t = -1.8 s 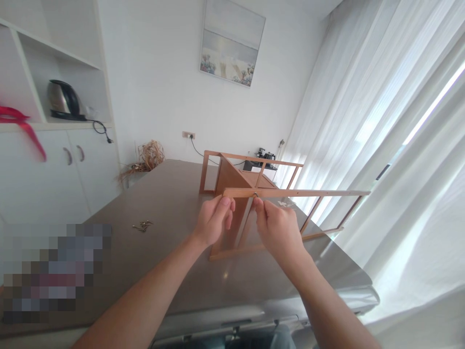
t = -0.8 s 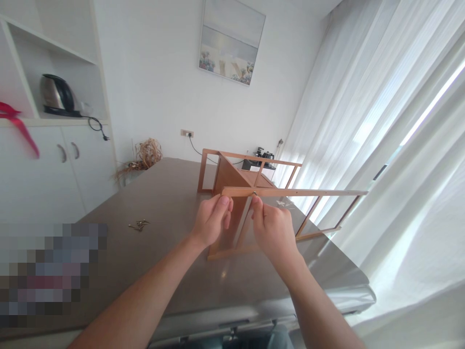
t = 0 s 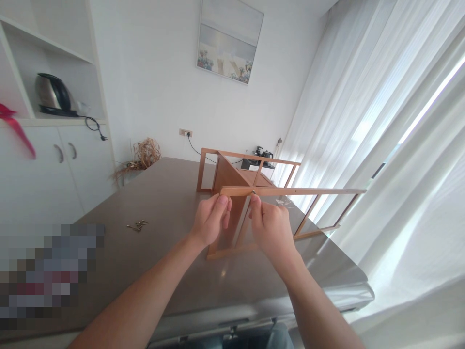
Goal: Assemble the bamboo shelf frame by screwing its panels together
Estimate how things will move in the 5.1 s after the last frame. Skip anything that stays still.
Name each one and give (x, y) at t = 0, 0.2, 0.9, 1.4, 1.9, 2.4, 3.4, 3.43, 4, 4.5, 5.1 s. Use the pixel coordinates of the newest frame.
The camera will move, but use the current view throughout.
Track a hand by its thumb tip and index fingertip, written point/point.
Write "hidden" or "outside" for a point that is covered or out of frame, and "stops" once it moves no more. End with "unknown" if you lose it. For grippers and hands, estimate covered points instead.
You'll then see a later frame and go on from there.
bamboo shelf frame: (257, 194) (257, 194) (260, 193) (267, 196) (265, 196) (262, 193) (261, 183) stops
small metal hex key: (254, 194) (253, 194) (254, 193) (257, 198) (275, 221) (254, 248) (240, 234) stops
left hand: (224, 196)/(229, 213) (224, 196)/(229, 213) (228, 207)/(226, 226) (231, 211)/(225, 236) (231, 262)/(222, 260) (232, 248)/(223, 255) (232, 227)/(226, 232) stops
right hand: (254, 197)/(252, 223) (255, 197)/(251, 222) (256, 199)/(258, 213) (258, 204)/(262, 218) (276, 224)/(267, 234) (258, 251)/(253, 261) (243, 241)/(242, 250) (243, 241)/(242, 250) (243, 238)/(246, 252) (244, 235)/(245, 256) (243, 235)/(242, 256)

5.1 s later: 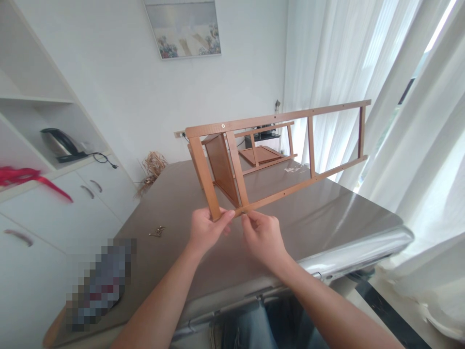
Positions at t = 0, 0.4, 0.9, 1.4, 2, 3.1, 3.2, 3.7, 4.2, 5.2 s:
right hand: (245, 215)/(250, 235) (245, 216)/(250, 232) (246, 217)/(249, 233) (244, 217)/(247, 239) (242, 216)/(240, 237) (244, 219)/(243, 235) (245, 219)/(244, 235) (245, 219)/(241, 233) (255, 220)/(254, 230) (258, 221)/(255, 225)

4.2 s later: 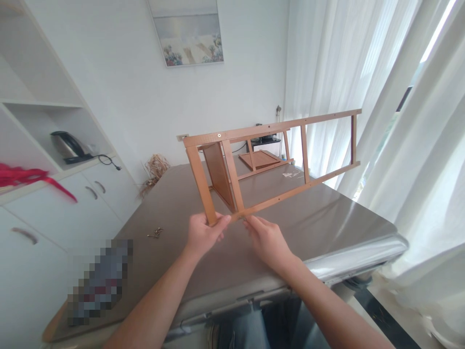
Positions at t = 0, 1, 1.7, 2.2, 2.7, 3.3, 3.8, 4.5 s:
right hand: (248, 224)/(247, 234) (252, 225)/(248, 230) (254, 224)/(252, 229) (255, 221)/(253, 229) stops

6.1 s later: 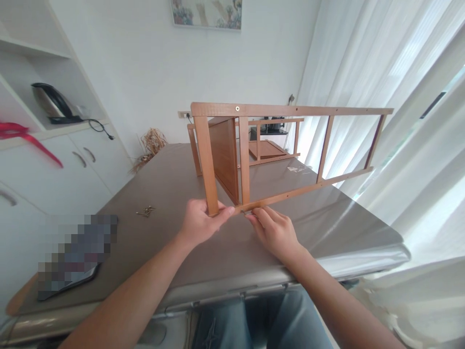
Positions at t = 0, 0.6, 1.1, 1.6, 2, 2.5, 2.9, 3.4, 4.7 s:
bamboo shelf frame: (262, 153) (260, 153) (259, 152) (259, 151) (260, 151) (260, 148) (261, 149) (261, 149) (275, 166)
left hand: (231, 208)/(227, 219) (231, 208)/(227, 220) (233, 209)/(228, 217) (234, 212)/(220, 231) (234, 211)/(216, 232) (233, 209)/(216, 231) (233, 209)/(217, 231) (233, 209)/(217, 232) (244, 236)/(228, 243)
right hand: (250, 216)/(255, 220) (250, 218)/(253, 219) (252, 217)/(255, 221) (252, 216)/(254, 220) (251, 218)/(255, 223) (251, 218)/(255, 219) (252, 218)/(255, 224) (250, 218)/(254, 221) (268, 216)/(264, 223)

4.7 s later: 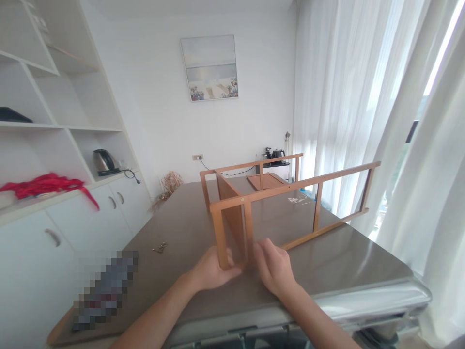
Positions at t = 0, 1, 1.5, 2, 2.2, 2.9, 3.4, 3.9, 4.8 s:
bamboo shelf frame: (265, 202) (272, 202) (271, 205) (269, 207) (267, 209) (264, 211) (267, 210) (266, 211) (258, 212)
small metal hex key: hidden (254, 214) (252, 213) (251, 210) (249, 211) (251, 212) (251, 212) (251, 212) (243, 217)
left hand: (242, 270)/(228, 278) (238, 211)/(239, 210) (238, 212)/(239, 211) (238, 212)/(240, 212) (238, 212)/(241, 212) (238, 211)/(241, 213) (238, 211)/(240, 212) (238, 211)/(241, 212) (228, 215)/(231, 216)
right hand: (259, 248)/(257, 254) (261, 222)/(261, 234) (264, 220)/(261, 229) (269, 217)/(265, 226) (265, 217)/(265, 226) (257, 216)/(272, 229) (257, 217)/(272, 230) (256, 218)/(272, 232) (249, 222)/(261, 237)

